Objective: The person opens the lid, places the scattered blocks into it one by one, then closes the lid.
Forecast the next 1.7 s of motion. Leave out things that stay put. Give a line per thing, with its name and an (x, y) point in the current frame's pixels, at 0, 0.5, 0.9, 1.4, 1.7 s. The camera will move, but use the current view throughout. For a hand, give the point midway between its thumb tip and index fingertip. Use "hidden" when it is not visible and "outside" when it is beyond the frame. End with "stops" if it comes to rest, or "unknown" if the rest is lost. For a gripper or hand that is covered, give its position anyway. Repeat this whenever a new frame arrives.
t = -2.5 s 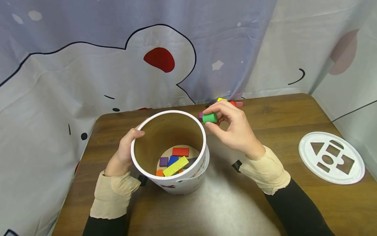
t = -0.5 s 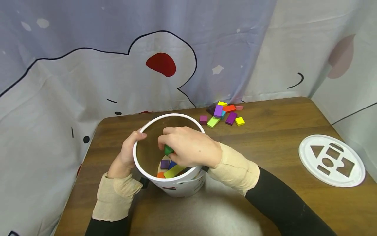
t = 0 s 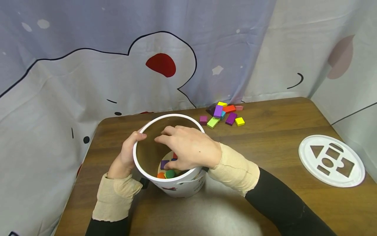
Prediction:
right hand: (160, 153) (156, 144) (175, 129) (217, 109) unknown

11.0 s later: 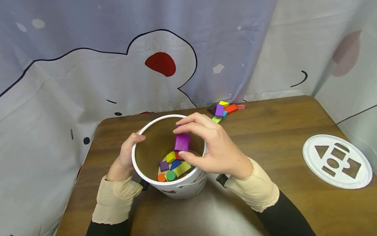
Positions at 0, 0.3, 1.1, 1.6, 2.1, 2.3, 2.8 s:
magenta-purple rectangular block: hidden (172, 147) (172, 160) hidden hidden hidden (196, 159)

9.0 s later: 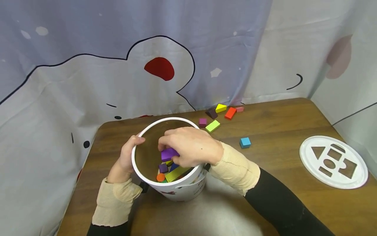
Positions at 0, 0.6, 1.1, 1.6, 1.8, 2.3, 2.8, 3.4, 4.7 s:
violet rectangular block: (170, 154) hidden hidden (175, 163) stops
light blue cube block: (245, 142) (245, 142) (245, 142) (245, 142) (245, 142) (245, 142) (245, 142) (243, 139) (238, 133)
right hand: (168, 154) (159, 157) (157, 154) (163, 136) (188, 125) (235, 125) (239, 131) (236, 139) (234, 135)

